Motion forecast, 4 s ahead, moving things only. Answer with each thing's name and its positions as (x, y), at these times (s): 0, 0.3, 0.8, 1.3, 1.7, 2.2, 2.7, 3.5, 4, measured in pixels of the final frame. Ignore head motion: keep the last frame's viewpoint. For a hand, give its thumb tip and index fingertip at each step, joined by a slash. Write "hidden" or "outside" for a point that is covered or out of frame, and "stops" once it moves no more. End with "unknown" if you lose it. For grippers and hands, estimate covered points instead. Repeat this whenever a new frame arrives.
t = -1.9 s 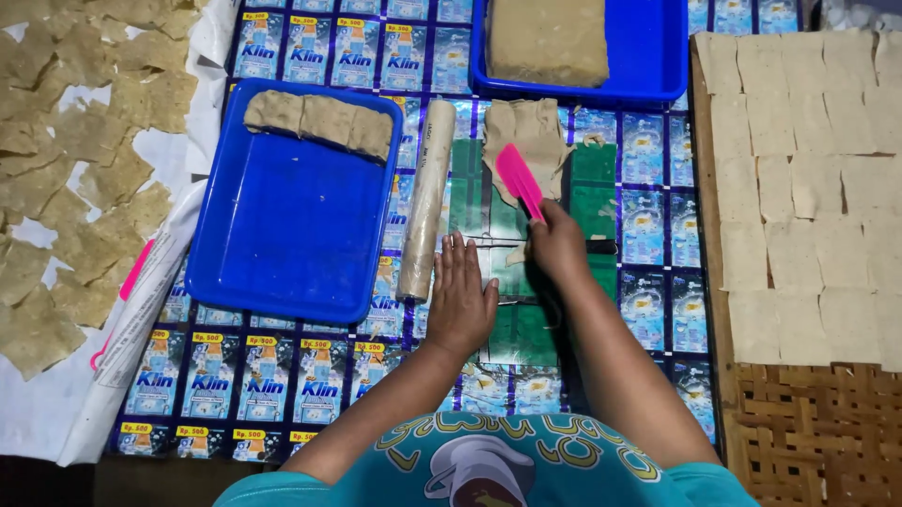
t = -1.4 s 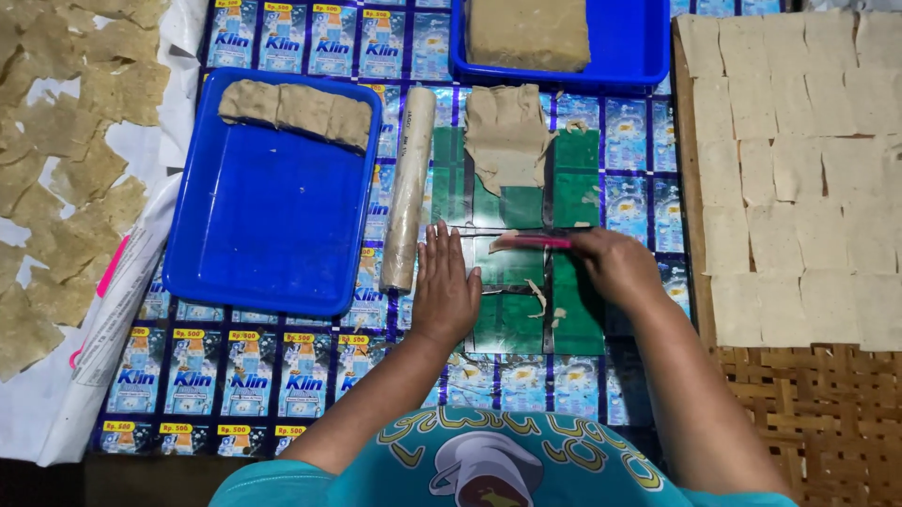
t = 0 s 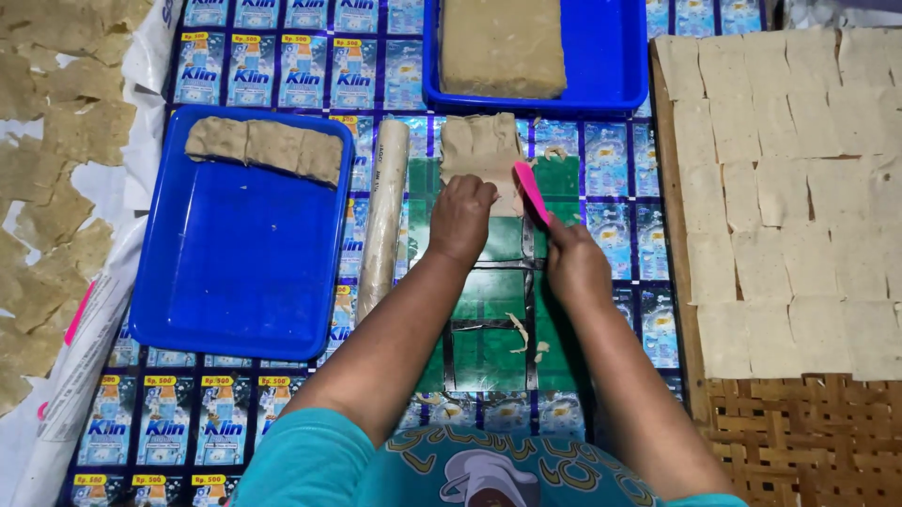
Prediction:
pink plastic spatula: (534, 196) (573, 251) (545, 295) stops
plastic-wrapped pipe rolling pin: (383, 218) (383, 218) (383, 218) (383, 218) (383, 218) (383, 218) (389, 205) (499, 195) (486, 181)
partly flattened piece of dough: (482, 158) (482, 158) (482, 158) (491, 164) (493, 176) (494, 178) (484, 174) stops
left hand: (496, 197)/(490, 193) (445, 199)/(453, 178) (465, 147)/(439, 129) (469, 169)/(438, 113) (469, 181)/(467, 151) (476, 160)/(460, 136) (413, 223)/(387, 177) (467, 220)/(470, 178) (435, 138)/(429, 156)
right hand: (556, 247)/(547, 221) (601, 295)/(593, 271) (537, 179)/(542, 158) (521, 163)/(546, 141) (522, 194)/(529, 168) (517, 165)/(521, 163) (550, 230)/(561, 216) (531, 168)/(559, 172) (528, 145)/(542, 158)

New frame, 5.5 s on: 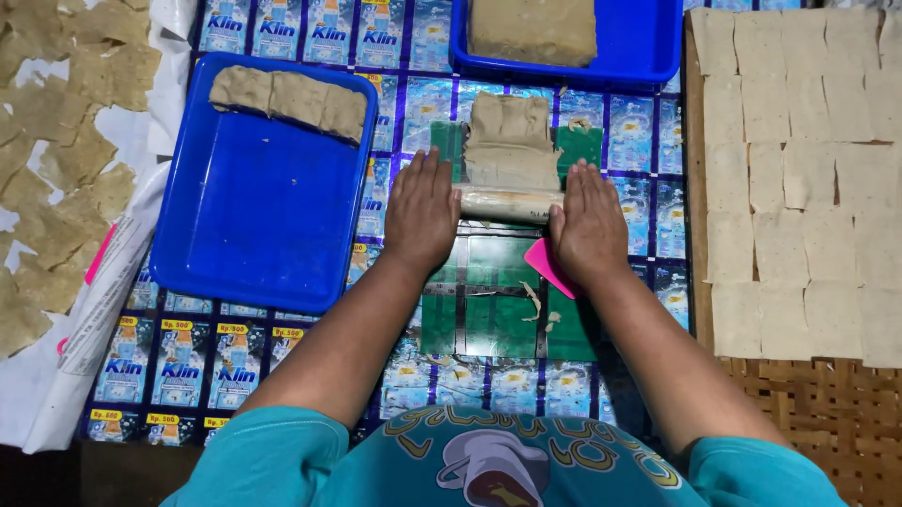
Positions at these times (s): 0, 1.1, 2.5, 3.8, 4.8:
pink plastic spatula: (551, 269) (551, 269) (551, 269) (561, 254) (555, 228)
plastic-wrapped pipe rolling pin: (505, 206) (499, 143) (502, 161) (450, 142) (434, 153)
left hand: (457, 192)/(447, 163) (440, 81)/(422, 38) (460, 111)/(444, 75) (429, 211)/(395, 175) (435, 235)/(443, 205)
right hand: (554, 207)/(572, 167) (549, 78)/(571, 27) (541, 106)/(561, 70) (570, 287)/(585, 251) (552, 228)/(561, 230)

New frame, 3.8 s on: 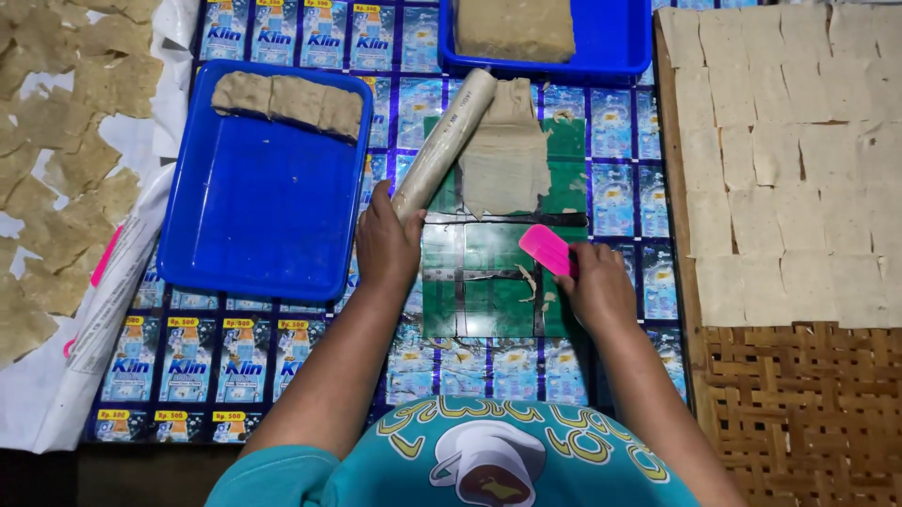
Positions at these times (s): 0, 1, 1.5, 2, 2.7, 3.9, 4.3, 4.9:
pink plastic spatula: (551, 253) (544, 228) (545, 199) (546, 158) (482, 222) (553, 138) (615, 152) (590, 156)
plastic-wrapped pipe rolling pin: (440, 151) (425, 161) (418, 155) (416, 154) (411, 158) stops
left hand: (423, 217)/(387, 184) (429, 240)/(435, 211) (427, 235)/(430, 206) (428, 234)/(430, 205) (423, 234)/(425, 206) stops
right hand: (562, 285)/(574, 250) (541, 228)/(550, 230) (545, 201)/(556, 202) (546, 160)/(557, 165) (480, 224)/(493, 225) (559, 152)/(566, 135) (595, 159)/(600, 165) (597, 158)/(600, 149)

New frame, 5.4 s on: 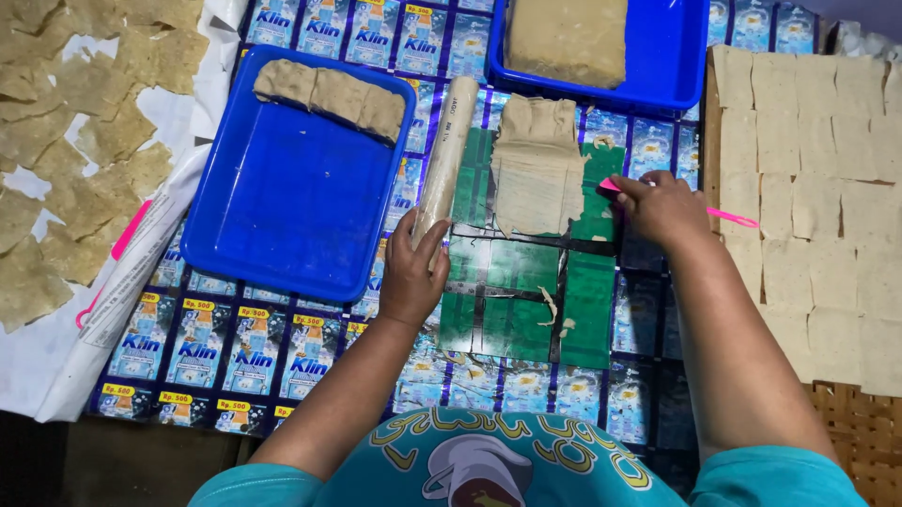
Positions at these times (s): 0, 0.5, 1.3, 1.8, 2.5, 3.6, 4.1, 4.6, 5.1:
pink plastic spatula: (643, 196) (641, 191) (603, 178) (557, 167) (599, 216) (530, 216) (591, 240) (593, 234) (611, 225)
right hand: (621, 195)/(615, 182) (626, 195)/(627, 185) (580, 181)/(584, 178) (538, 178)/(543, 170) (585, 223)/(580, 216) (511, 221)/(514, 216) (610, 255)/(596, 229) (589, 231)/(584, 220) (605, 235)/(613, 247)

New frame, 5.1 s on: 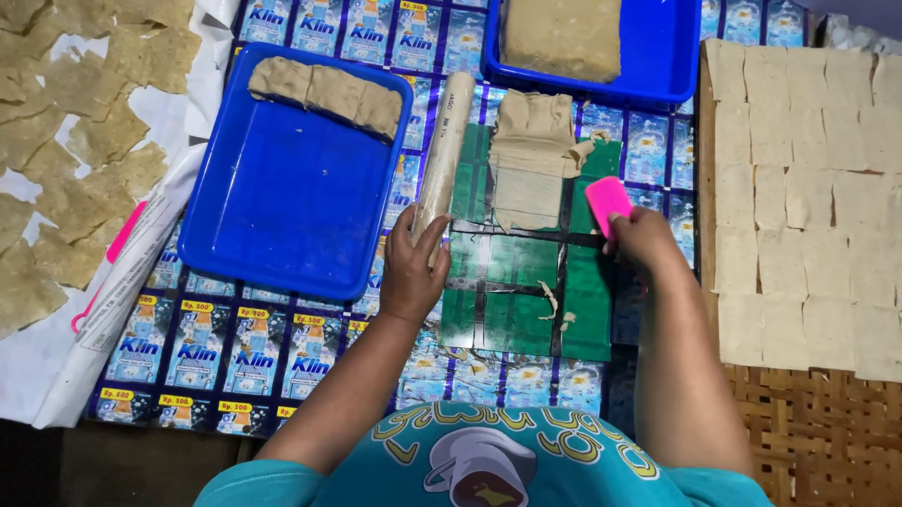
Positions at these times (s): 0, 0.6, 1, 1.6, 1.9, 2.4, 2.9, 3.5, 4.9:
pink plastic spatula: (613, 211) (549, 244) (603, 252) (590, 204) (596, 218) (659, 250) stops
thin square dough sheet: (528, 193) (528, 193) (528, 193) (543, 177) (506, 172) (571, 218) (692, 314) outside outside
left hand: (443, 243)/(449, 217) (445, 244)/(449, 219) (467, 240)/(472, 213) (547, 198)/(548, 190) (496, 154)/(494, 149) (563, 192)/(564, 180) (684, 271)/(676, 284) (726, 380)/(728, 329) (727, 376)/(730, 326)
right hand: (605, 223)/(613, 235) (550, 258)/(559, 257) (621, 265)/(608, 252) (612, 224)/(610, 222) (594, 252)/(601, 217) (627, 225)/(588, 215) (742, 335)/(744, 329) outside outside

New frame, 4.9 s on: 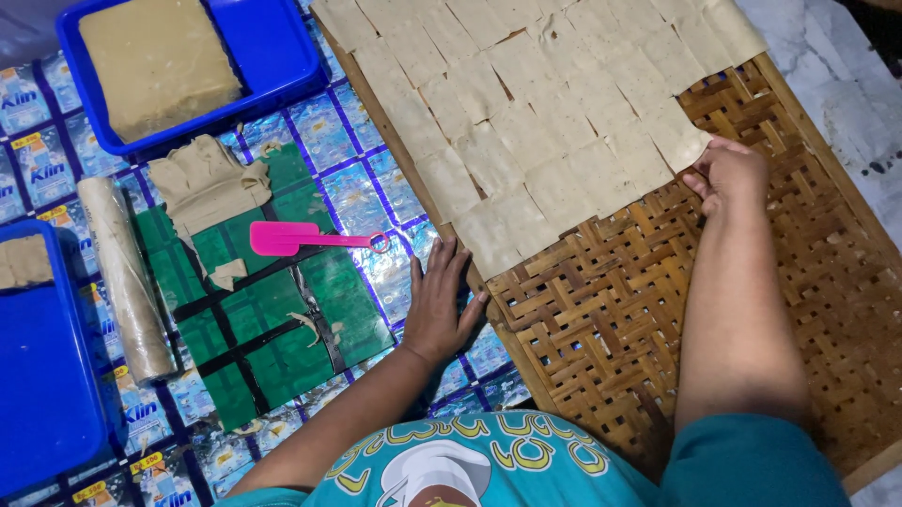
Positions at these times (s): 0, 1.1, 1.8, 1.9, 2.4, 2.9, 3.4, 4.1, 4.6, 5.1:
pink plastic spatula: (303, 238) (297, 243) (324, 200) (314, 190) (248, 194) (211, 262) (232, 218) (374, 181) stops
partly flattened piece of dough: (207, 183) (207, 183) (207, 183) (207, 183) (207, 183) (207, 183) (207, 183) (207, 183) (206, 178) (175, 189)
thin square dough sheet: (676, 138) (647, 158) (647, 158) (647, 158) hidden hidden hidden hidden hidden hidden
left hand: (485, 293)/(465, 251) (288, 307)/(252, 279) (273, 301)/(236, 278) (269, 300)/(235, 277) (270, 302)/(237, 278) (268, 301)/(230, 281) (253, 304)/(223, 278) (199, 185)/(189, 181) (217, 205)/(185, 198) (190, 196)/(187, 196)
right hand: (708, 157)/(704, 140) (365, 251)/(353, 230) (359, 226)/(356, 223) (348, 219)/(346, 209) (301, 245)/(288, 209) (284, 288)/(257, 261) (279, 241)/(266, 226) (285, 164)/(293, 154) (278, 145)/(292, 156) (228, 177)/(238, 168)

